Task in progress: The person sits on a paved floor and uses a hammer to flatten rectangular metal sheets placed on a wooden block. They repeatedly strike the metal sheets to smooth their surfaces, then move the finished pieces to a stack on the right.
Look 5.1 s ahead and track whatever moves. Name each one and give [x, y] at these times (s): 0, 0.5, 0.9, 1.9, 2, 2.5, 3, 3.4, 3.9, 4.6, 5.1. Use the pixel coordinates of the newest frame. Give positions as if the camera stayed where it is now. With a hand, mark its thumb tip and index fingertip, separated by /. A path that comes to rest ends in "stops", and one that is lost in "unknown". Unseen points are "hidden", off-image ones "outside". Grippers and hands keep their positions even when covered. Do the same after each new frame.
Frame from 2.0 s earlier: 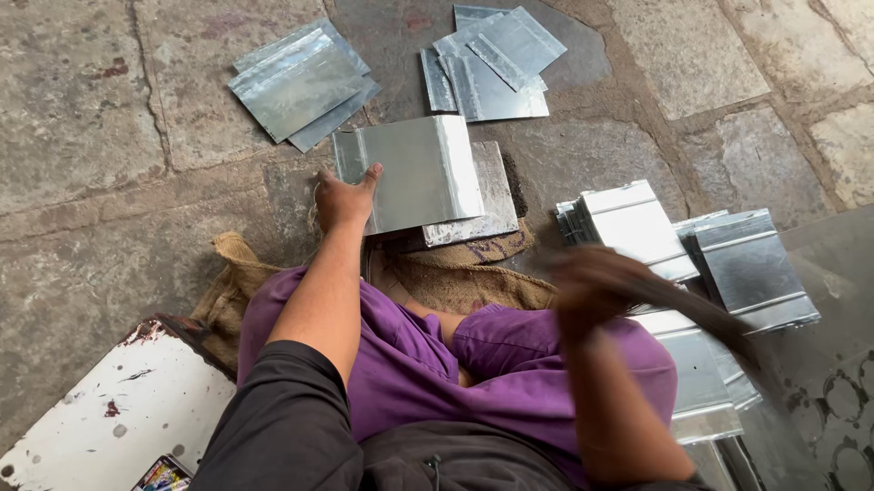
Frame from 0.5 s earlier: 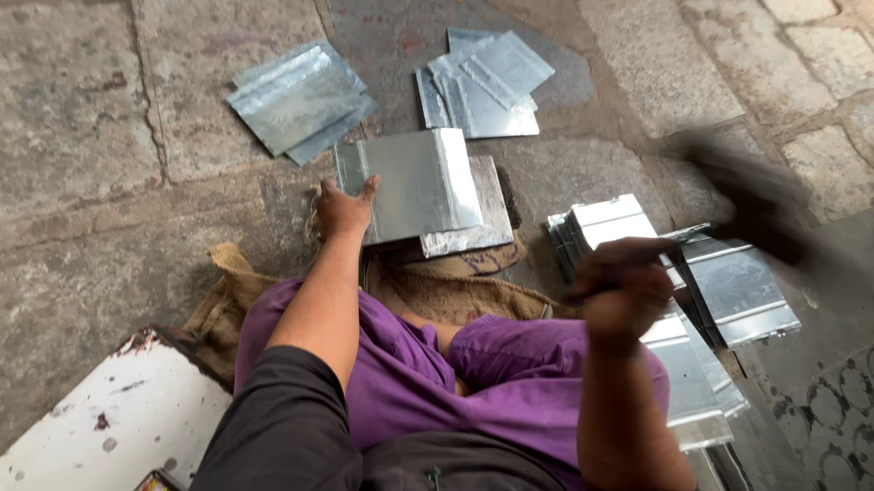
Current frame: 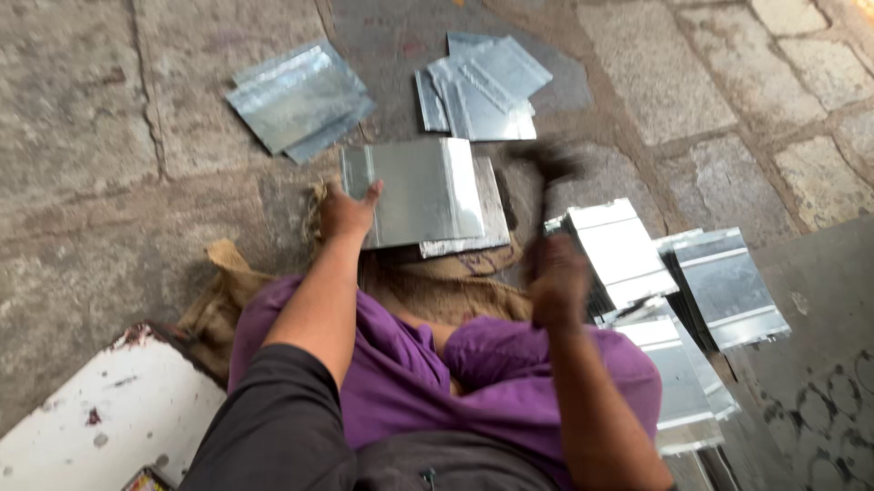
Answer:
hammer: [546, 205] [485, 233] [665, 313] [585, 190] [744, 254] [594, 188] [511, 201] [560, 226] [672, 258] [521, 206] [555, 205]
left hand: [384, 187]/[326, 183] [383, 183]/[334, 183] [385, 185]/[335, 174] [385, 190]/[344, 179] [390, 190]/[352, 178] [386, 190]/[341, 176] stops
right hand: [554, 250]/[535, 265] [510, 252]/[502, 269] [607, 284]/[571, 276] [569, 245]/[551, 258] [642, 280]/[613, 265] [581, 249]/[568, 261] [521, 243]/[513, 262] [548, 261]/[532, 260] [598, 268]/[596, 250] [517, 246]/[518, 235] [535, 238]/[533, 230]

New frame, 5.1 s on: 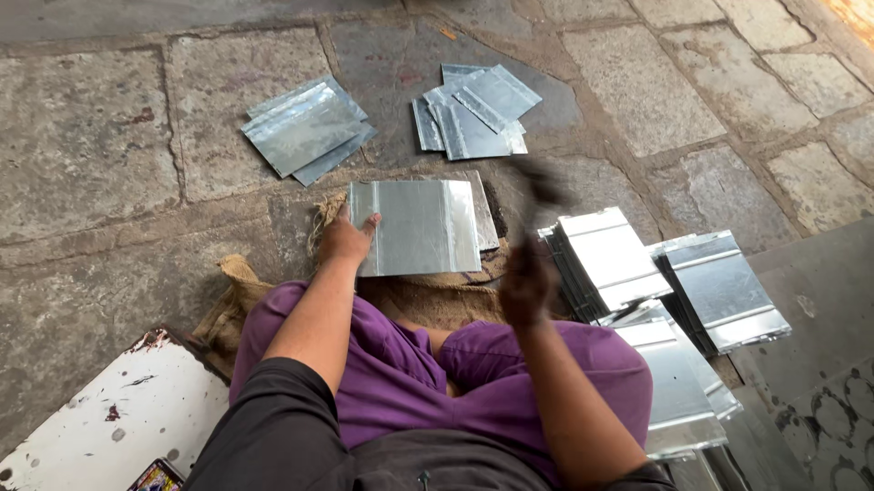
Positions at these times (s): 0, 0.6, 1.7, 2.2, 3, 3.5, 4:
hammer: [530, 215] [500, 217] [489, 214] [486, 209] [542, 179] [489, 210] [579, 200]
right hand: [514, 248]/[512, 240] [504, 251]/[504, 236] [499, 241]/[496, 238] [490, 237]/[484, 237] [522, 233]/[520, 226] [489, 253]/[492, 242] [540, 248]/[540, 229]

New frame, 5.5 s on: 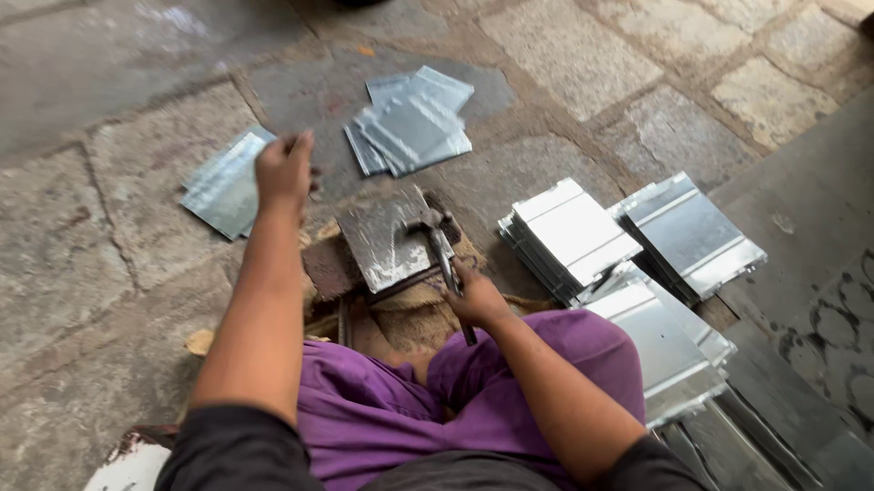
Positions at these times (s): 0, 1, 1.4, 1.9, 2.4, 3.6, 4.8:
ridged metal sheet with small hole: [653, 344] [653, 344] [653, 344] [653, 344] [653, 344] [650, 344] [457, 218]
left hand: [304, 135]/[306, 142] [289, 274]/[280, 279] [384, 467]/[399, 448] [391, 439]/[389, 437] [410, 401]/[421, 398] [415, 416]/[425, 410] [382, 295]/[381, 296]
right hand: [444, 293]/[458, 260] [579, 266]/[593, 252] [663, 335]/[674, 328] [684, 337]/[687, 332] [670, 356]/[667, 352] [658, 364]/[663, 366] [565, 202]/[561, 196]

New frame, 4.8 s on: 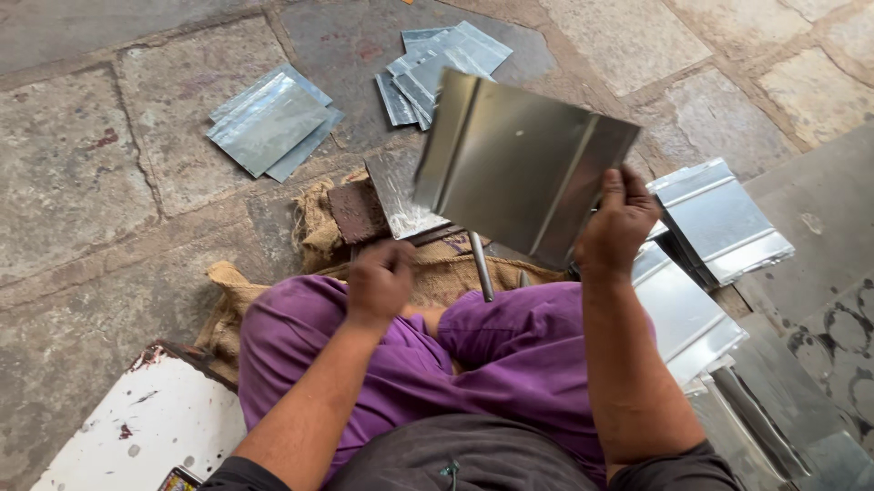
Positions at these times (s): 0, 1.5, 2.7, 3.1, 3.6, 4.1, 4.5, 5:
hammer: [477, 252] [525, 143] [659, 133] [526, 117] [476, 197] [495, 185] [658, 109] [508, 168]
ridged metal sheet with small hole: [526, 166] [351, 184] [363, 184] [363, 188] [365, 190] [360, 181] stops
left hand: [409, 249]/[407, 251] [328, 185]/[307, 188] [333, 181]/[317, 189] [330, 181]/[315, 189] [332, 184]/[314, 191] [327, 183]/[311, 193] [327, 180]/[313, 194] [324, 178]/[306, 191]
right hand: [614, 172]/[610, 164] [498, 179]/[494, 162] [551, 159]/[558, 131] [524, 171]/[522, 183] [483, 215]/[484, 214] [487, 205]/[487, 200] [590, 174]/[596, 150] [501, 204]/[499, 193]

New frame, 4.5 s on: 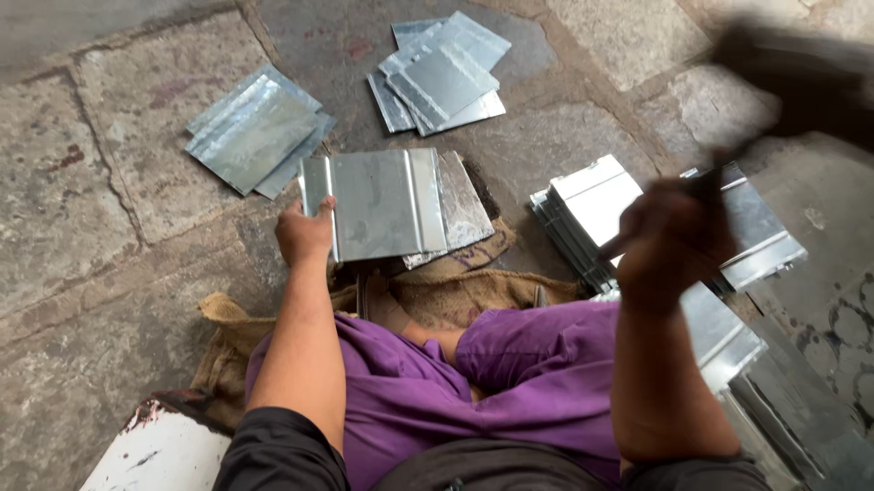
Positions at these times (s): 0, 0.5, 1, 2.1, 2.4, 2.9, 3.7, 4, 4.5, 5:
hammer: [744, 143] [548, 195] [492, 224] [501, 242] [518, 224] [568, 211] [529, 190] [558, 207] [585, 209] [632, 192]
ridged metal sheet with small hole: [373, 205] [369, 205] [371, 206] [397, 202] [395, 208] [378, 211] stops
left hand: [333, 200]/[317, 215] [328, 197]/[309, 212] [330, 206]/[314, 218] [337, 210]/[325, 230] [352, 211]/[337, 231] [339, 210]/[326, 218] [337, 206]/[321, 210] [336, 205]/[322, 207] stops
right hand: [654, 211]/[658, 182] [540, 235]/[535, 221] [496, 245]/[498, 244] [504, 244]/[493, 252] [510, 248]/[510, 243] [541, 236]/[549, 216] [523, 233]/[529, 220] [536, 231]/[533, 224] [541, 228]/[544, 219] [569, 217]/[577, 203]

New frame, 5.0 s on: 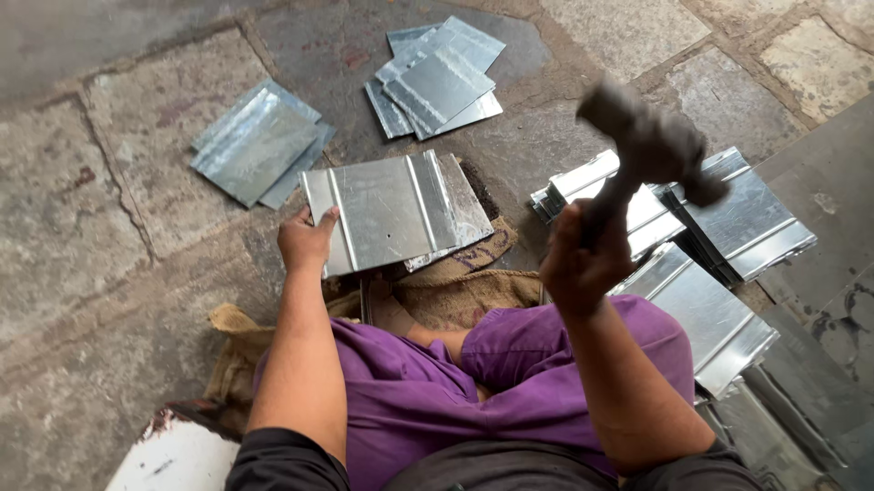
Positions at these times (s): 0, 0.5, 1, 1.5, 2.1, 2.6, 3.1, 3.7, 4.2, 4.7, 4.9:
hammer: [621, 184] [580, 149] [524, 169] [507, 187] [501, 173] [502, 215] [507, 201] [503, 193] [487, 215] [489, 214] [512, 181]
left hand: [336, 208]/[324, 208] [333, 205]/[320, 205] [338, 208]/[324, 208] [338, 208]/[324, 206] [337, 210]/[323, 211] [333, 205]/[318, 208] [336, 213]/[324, 214] [341, 213]/[310, 194] [341, 212]/[308, 198] [341, 214]/[311, 199] [341, 215]/[314, 201]
right hand: [560, 212]/[568, 197] [547, 202]/[564, 175] [525, 211]/[532, 193] [507, 217]/[512, 199] [506, 213]/[511, 192] [505, 246]/[508, 228] [504, 232]/[510, 214] [504, 227]/[511, 216] [494, 238]/[495, 219] [502, 237]/[504, 219] [513, 218]/[519, 197]

